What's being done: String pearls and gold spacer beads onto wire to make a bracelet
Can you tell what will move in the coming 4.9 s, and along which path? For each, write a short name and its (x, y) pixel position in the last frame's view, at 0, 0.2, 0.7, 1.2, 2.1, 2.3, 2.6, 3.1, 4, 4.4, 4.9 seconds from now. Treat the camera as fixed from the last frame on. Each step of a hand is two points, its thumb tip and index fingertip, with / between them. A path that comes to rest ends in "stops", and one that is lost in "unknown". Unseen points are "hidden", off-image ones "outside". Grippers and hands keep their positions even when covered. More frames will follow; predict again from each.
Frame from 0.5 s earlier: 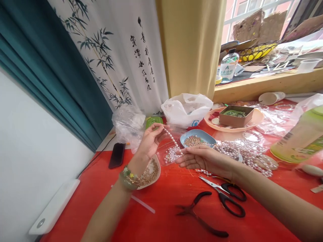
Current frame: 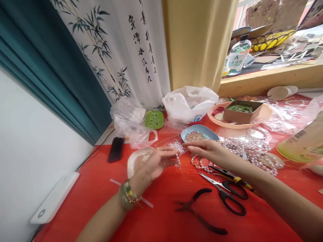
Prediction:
pearl and gold bead strand on wire: (178, 160) (183, 169) (185, 171) (176, 166) (176, 167) (175, 166) (174, 165) (178, 166) (178, 166) (176, 166) (177, 160)
left hand: (178, 153)/(176, 152) (184, 161)/(184, 161) (187, 166)/(188, 167) (162, 155)/(165, 156) (151, 157)/(152, 158) (153, 154)/(153, 155) (166, 161)/(165, 163) (175, 168)/(173, 169) (177, 172)/(174, 170) (169, 166)/(167, 163) (159, 151)/(161, 153)
right hand: (187, 151)/(184, 152) (182, 141)/(179, 141) (179, 147)/(180, 152) (185, 143)/(184, 143) (184, 161)/(188, 167) (183, 166)/(186, 171) (181, 170)/(182, 175) (180, 178)/(182, 182) (180, 178)/(182, 182) (178, 174)/(179, 181) (177, 170)/(179, 178)

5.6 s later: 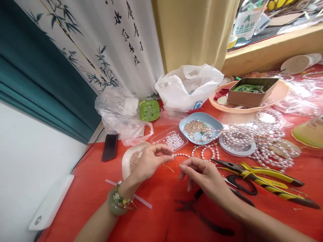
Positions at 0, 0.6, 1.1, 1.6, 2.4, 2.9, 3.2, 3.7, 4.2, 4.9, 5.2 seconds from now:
white pearl bead: (173, 156) (175, 160) (176, 161) (177, 164) hidden hidden hidden hidden hidden hidden hidden
left hand: (173, 157)/(172, 154) (175, 162)/(174, 160) (174, 163)/(175, 162) (174, 165)/(175, 163) (151, 163)/(153, 162) (148, 157)/(150, 159) (147, 153)/(148, 153) (174, 165)/(175, 167) (176, 169)/(175, 168) stops
right hand: (180, 166)/(182, 174) (178, 168)/(183, 180) (178, 169)/(183, 179) (178, 167)/(179, 175) (179, 166)/(179, 172) (178, 167)/(180, 175) (178, 168)/(180, 175) (181, 173)/(185, 183) stops

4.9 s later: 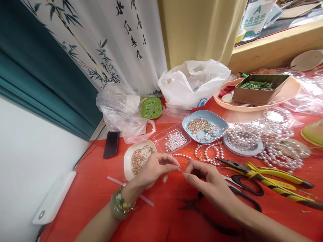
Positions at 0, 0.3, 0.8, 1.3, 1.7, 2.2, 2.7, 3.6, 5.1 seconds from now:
white pearl bead: hidden hidden hidden hidden (174, 146) (179, 160) (179, 161) hidden hidden
left hand: (180, 167)/(179, 167) (180, 167)/(179, 167) (173, 164)/(174, 160) (166, 141)/(169, 143) (174, 148)/(174, 146) (179, 160)/(177, 158) (178, 161)/(179, 160) (177, 162)/(177, 164) (151, 160)/(152, 162)
right hand: (185, 174)/(189, 182) (185, 174)/(190, 183) (182, 172)/(183, 179) (182, 169)/(184, 177) (184, 166)/(185, 173) (184, 167)/(188, 177) (185, 168)/(188, 178) (188, 157)/(186, 161) (182, 168)/(184, 174)

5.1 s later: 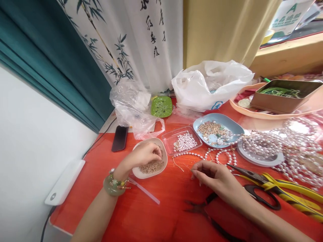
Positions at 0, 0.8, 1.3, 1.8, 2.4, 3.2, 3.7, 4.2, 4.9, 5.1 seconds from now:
pearl and gold bead strand on wire: (188, 153) (193, 157) (193, 157) (193, 157) (194, 157) (190, 155) (194, 156) (195, 156) (199, 156) (200, 156)
left hand: (160, 158)/(160, 160) (187, 165)/(184, 165) (188, 165)/(186, 166) (188, 165)/(186, 165) (185, 164)/(185, 159) (176, 142)/(180, 143) (179, 140)/(180, 142) (194, 151)/(192, 148) (192, 153)/(191, 150) (193, 154)/(192, 151)
right hand: (193, 170)/(194, 177) (199, 179)/(198, 183) (199, 178)/(198, 184) (199, 179)/(199, 184) (195, 171)/(193, 176) (203, 162)/(198, 167) (218, 147)/(215, 154) (203, 159)/(203, 167) (201, 163)/(202, 171) (200, 164)/(202, 173)

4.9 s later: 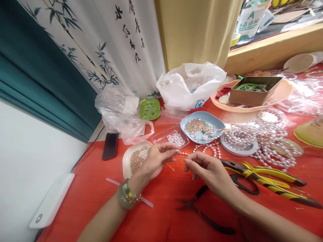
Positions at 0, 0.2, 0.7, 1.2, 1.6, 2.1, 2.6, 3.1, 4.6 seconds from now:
pearl and gold bead strand on wire: (184, 154) (185, 154) (184, 154) (183, 156) (185, 168) (181, 177) (192, 164) (178, 147) (171, 136)
left hand: (178, 152)/(177, 148) (179, 152)/(178, 150) (179, 155)/(179, 151) (182, 163)/(183, 162) (184, 156)/(187, 155) (184, 135)/(193, 129) (195, 145)/(198, 146) (167, 123)/(165, 123) (157, 124)/(157, 125)
right hand: (186, 160)/(187, 167) (185, 161)/(188, 169) (185, 162)/(187, 169) (184, 165)/(185, 172) (188, 159)/(184, 157) (191, 145)/(191, 154) (193, 109)/(195, 114) (191, 151)/(186, 156) (187, 147)/(194, 155)

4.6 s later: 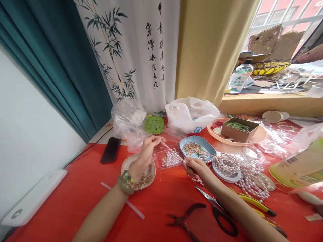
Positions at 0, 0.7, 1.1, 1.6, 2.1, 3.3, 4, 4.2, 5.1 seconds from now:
pearl and gold bead strand on wire: (173, 151) (174, 152) (174, 153) (175, 153) (176, 154) (178, 158) (178, 158) (178, 159) (181, 157)
left hand: (163, 139)/(162, 140) (166, 139)/(166, 142) (167, 141)/(166, 143) (170, 143)/(168, 145) (171, 144)/(170, 147) (176, 150)/(173, 152) (177, 151)/(173, 153) (177, 152)/(174, 154) (181, 151)/(179, 155)
right hand: (185, 163)/(189, 171) (185, 167)/(187, 173) (186, 166)/(189, 175) (187, 165)/(190, 175) (187, 166)/(188, 174) (185, 167)/(188, 177) (185, 165)/(181, 172) (185, 167)/(185, 175) (189, 161)/(186, 170)

